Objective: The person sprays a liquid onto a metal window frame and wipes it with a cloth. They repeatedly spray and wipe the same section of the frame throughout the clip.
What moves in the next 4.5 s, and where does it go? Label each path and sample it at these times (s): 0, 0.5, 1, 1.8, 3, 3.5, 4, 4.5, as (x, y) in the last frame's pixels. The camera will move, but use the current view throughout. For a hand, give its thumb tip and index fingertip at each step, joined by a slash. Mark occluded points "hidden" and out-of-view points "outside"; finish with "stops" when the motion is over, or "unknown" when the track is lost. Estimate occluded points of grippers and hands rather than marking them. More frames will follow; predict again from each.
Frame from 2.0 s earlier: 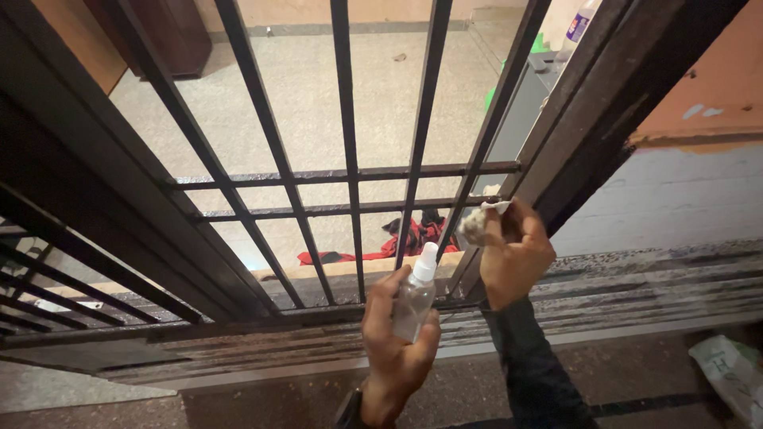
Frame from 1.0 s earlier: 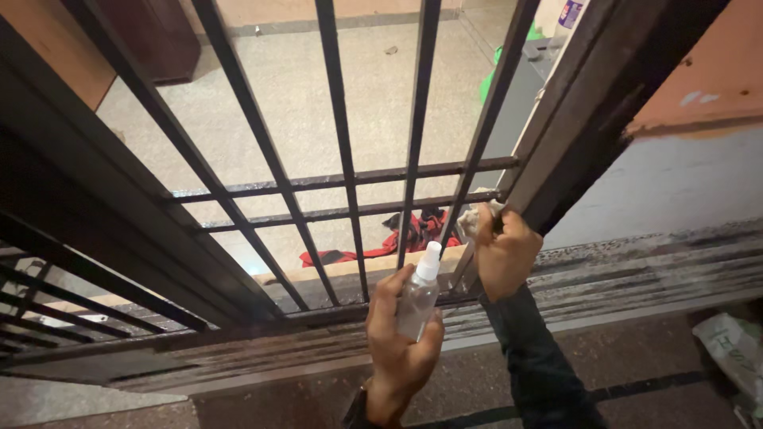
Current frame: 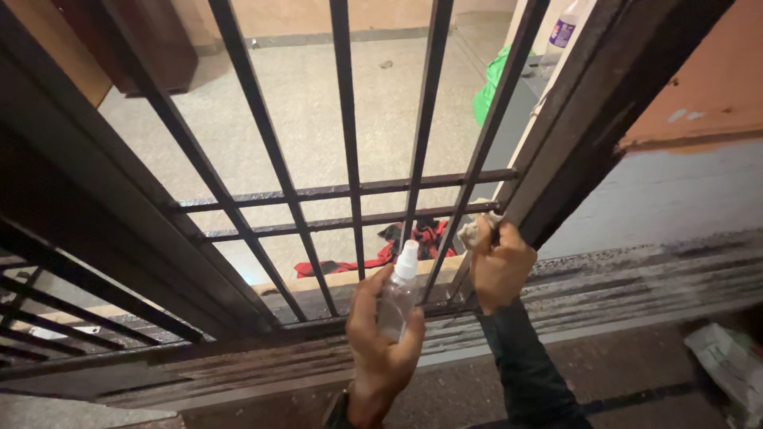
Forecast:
small clear spray bottle with white nozzle: (398, 294) (409, 312) (412, 318) (415, 319) (413, 322) (410, 319) (400, 324) (409, 322)
small off-white cloth: (477, 228) (453, 271) (462, 234) (480, 228) (495, 207) (453, 298) (452, 305) (444, 306)
left hand: (414, 309)/(389, 266) (423, 331)/(399, 287) (427, 328)/(407, 287) (428, 335)/(408, 291) (426, 336)/(403, 292) (423, 338)/(399, 292) (414, 337)/(389, 295) (420, 340)/(398, 296)
right hand: (482, 214)/(486, 226) (450, 274)/(451, 275) (463, 239)/(464, 242) (479, 238)/(485, 231) (483, 224)/(484, 204) (459, 294)/(462, 282) (451, 308)/(455, 301) (438, 310)/(450, 285)

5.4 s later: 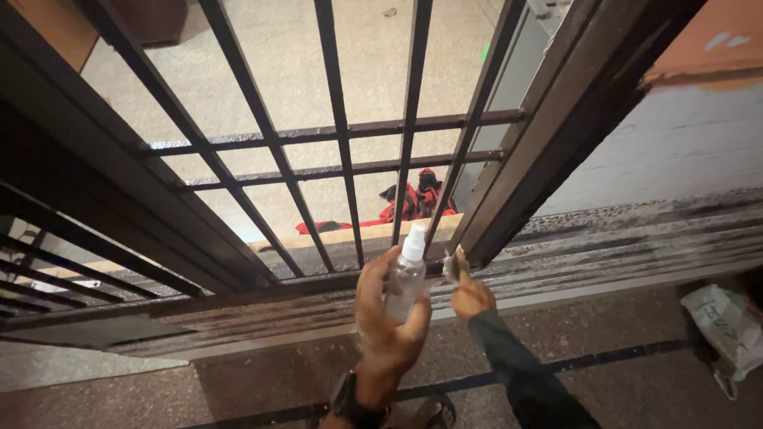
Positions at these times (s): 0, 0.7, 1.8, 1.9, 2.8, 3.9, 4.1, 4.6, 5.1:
small off-white cloth: (451, 266) (455, 264) (453, 261) (449, 257) (507, 179) (483, 197) (529, 124) (486, 200) (516, 161)
right hand: (456, 288)/(463, 264) (448, 269)/(457, 251) (448, 285)/(450, 257) (451, 273)/(453, 246) (494, 207)/(495, 165) (494, 191)/(493, 188) (528, 141)/(535, 116) (484, 198)/(484, 185) (516, 168)/(503, 153)

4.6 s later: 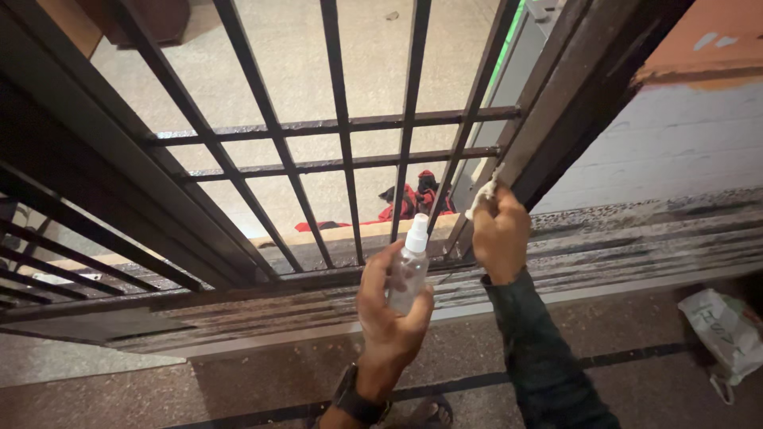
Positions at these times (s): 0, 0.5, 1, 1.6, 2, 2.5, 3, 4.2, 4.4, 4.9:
small clear spray bottle with white nozzle: (409, 267) (414, 268) (414, 274) (412, 271) (413, 273) (417, 279) (413, 284) (400, 274) stops
small off-white cloth: (484, 194) (513, 155) (452, 249) (465, 188) (475, 178) (450, 231) (442, 247) (444, 250) (445, 262) (445, 257)
left hand: (422, 285)/(403, 243) (427, 289)/(407, 244) (426, 291)/(408, 249) (425, 289)/(405, 245) (426, 293)/(406, 247) (432, 296)/(411, 252) (427, 299)/(408, 257) (415, 295)/(390, 249) stops
right hand: (482, 192)/(482, 180) (513, 162)/(501, 148) (455, 252)/(448, 241) (474, 181)/(482, 183) (492, 161)/(503, 166) (453, 223)/(462, 231) (438, 244)/(443, 240) (445, 254)/(446, 248) (443, 267)/(448, 256) (438, 257)/(445, 258)

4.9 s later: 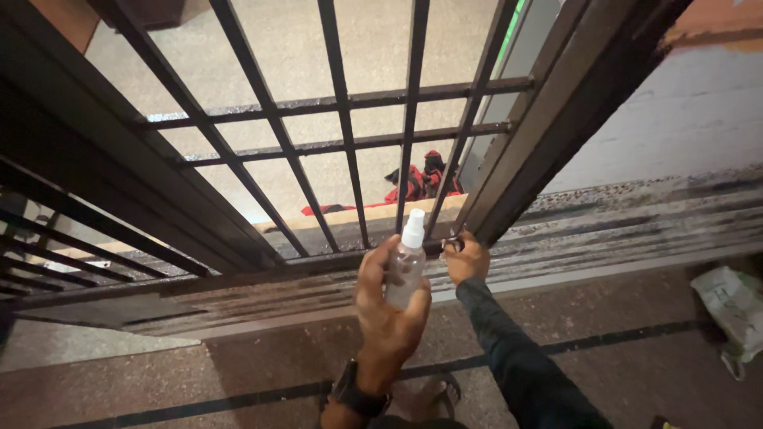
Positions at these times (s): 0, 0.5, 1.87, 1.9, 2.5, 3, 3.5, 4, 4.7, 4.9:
small off-white cloth: (452, 242) (451, 236) (541, 108) (541, 107) (508, 110) (503, 122) (505, 122) (507, 140) (505, 146) (540, 92)
left hand: (420, 284)/(394, 238) (418, 282)/(391, 236) (420, 269)/(398, 228) stops
right hand: (445, 242)/(452, 243) (446, 243)/(452, 235) (540, 120)/(541, 105) (545, 113)/(548, 99) (521, 99)/(530, 90) (517, 97)/(532, 100) (511, 94)/(529, 109) (513, 137)/(506, 134) (509, 154)/(507, 134) (551, 107)/(540, 84)

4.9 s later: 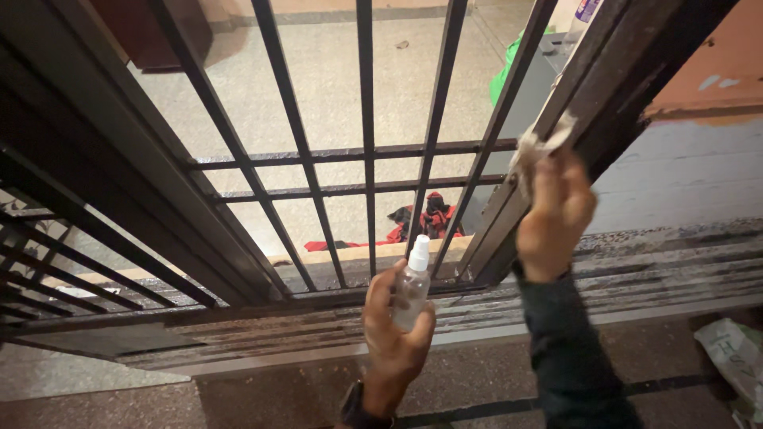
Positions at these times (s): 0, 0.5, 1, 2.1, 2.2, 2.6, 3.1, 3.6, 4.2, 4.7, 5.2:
small off-white cloth: (539, 148) (539, 112) (539, 117) (514, 169) (508, 170) (510, 172) (499, 191) (486, 205) (465, 243) (476, 226) (481, 204)
left hand: (427, 307)/(404, 263) (428, 308)/(404, 265) (430, 307)/(409, 263) (435, 308)/(417, 265) (435, 305)/(417, 265) (433, 309)/(412, 266) (435, 310)/(415, 267) (434, 311)/(414, 267) (437, 311)/(418, 268) (436, 312)/(416, 270) (421, 312)/(396, 270)
right hand: (549, 161)/(539, 141) (554, 103)/(566, 104) (550, 132)/(537, 115) (517, 167)/(523, 154) (510, 170)/(517, 165) (518, 157)/(523, 177) (506, 184)/(516, 191) (488, 194)/(496, 216) (463, 250)/(465, 263) (477, 237)/(471, 232) (484, 205)/(485, 209)

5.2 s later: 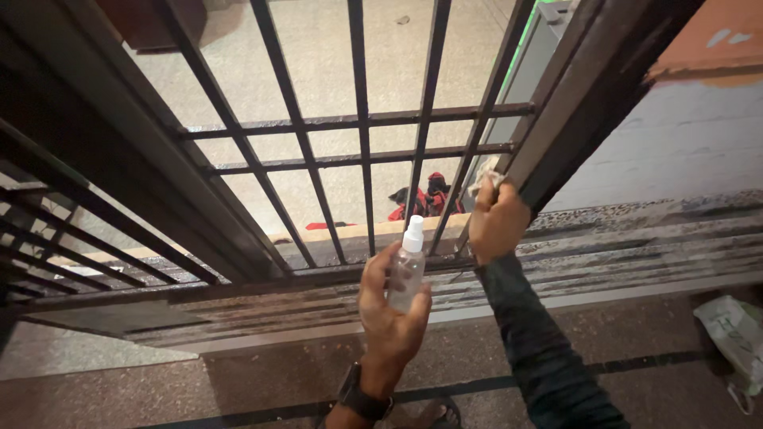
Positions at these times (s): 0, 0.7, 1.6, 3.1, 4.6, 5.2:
small clear spray bottle with white nozzle: (407, 267) (409, 267) (415, 265) (412, 264) (383, 252) (380, 244)
small off-white cloth: (484, 179) (489, 176) (471, 219) (510, 156) (480, 197) (456, 250)
left hand: (424, 285)/(399, 244) (425, 287)/(400, 243) (428, 287)/(407, 242) (427, 284)/(404, 242) (400, 271)/(373, 233) (394, 254)/(370, 231)
right hand: (488, 179)/(489, 184) (494, 156)/(502, 181) (476, 225)/(475, 221) (506, 156)/(515, 146) (479, 188)/(480, 194) (458, 246)/(453, 249)

